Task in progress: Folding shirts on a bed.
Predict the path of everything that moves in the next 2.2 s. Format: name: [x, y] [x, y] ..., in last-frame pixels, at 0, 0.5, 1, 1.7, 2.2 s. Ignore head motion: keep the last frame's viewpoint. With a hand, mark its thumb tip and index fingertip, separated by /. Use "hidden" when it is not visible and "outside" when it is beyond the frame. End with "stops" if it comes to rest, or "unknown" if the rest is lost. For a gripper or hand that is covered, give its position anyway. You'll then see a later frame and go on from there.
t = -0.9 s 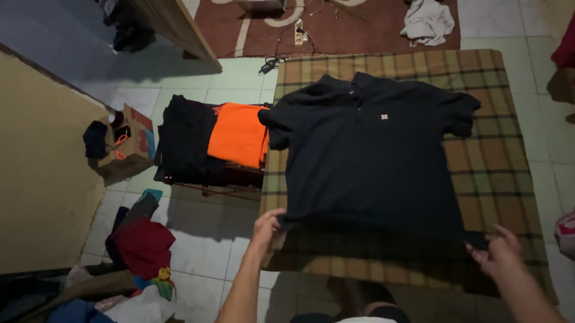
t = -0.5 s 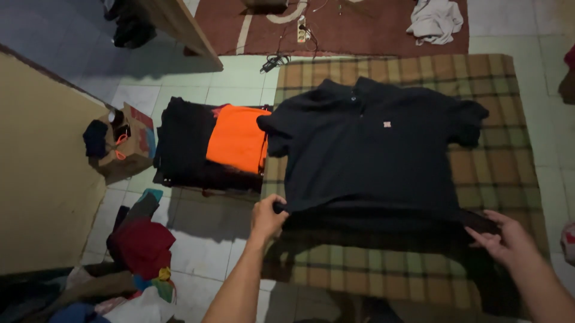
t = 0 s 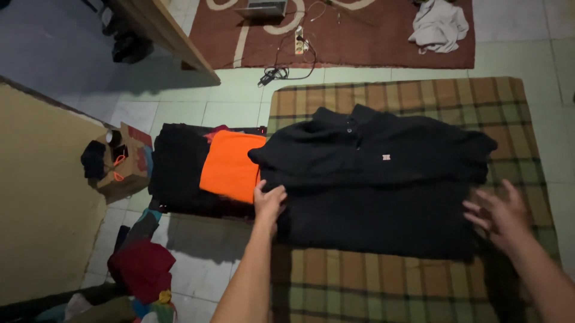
black polo shirt: [373, 184] [377, 174] [376, 177] [374, 207] [378, 226]
left hand: [283, 189]/[271, 184] [291, 222]/[280, 215] [283, 227]/[283, 240] [275, 259]/[272, 265] [278, 261]/[267, 255]
right hand: [481, 191]/[500, 179] [448, 238]/[473, 228] [457, 247]/[464, 255] [467, 293]/[478, 304] [484, 288]/[493, 291]

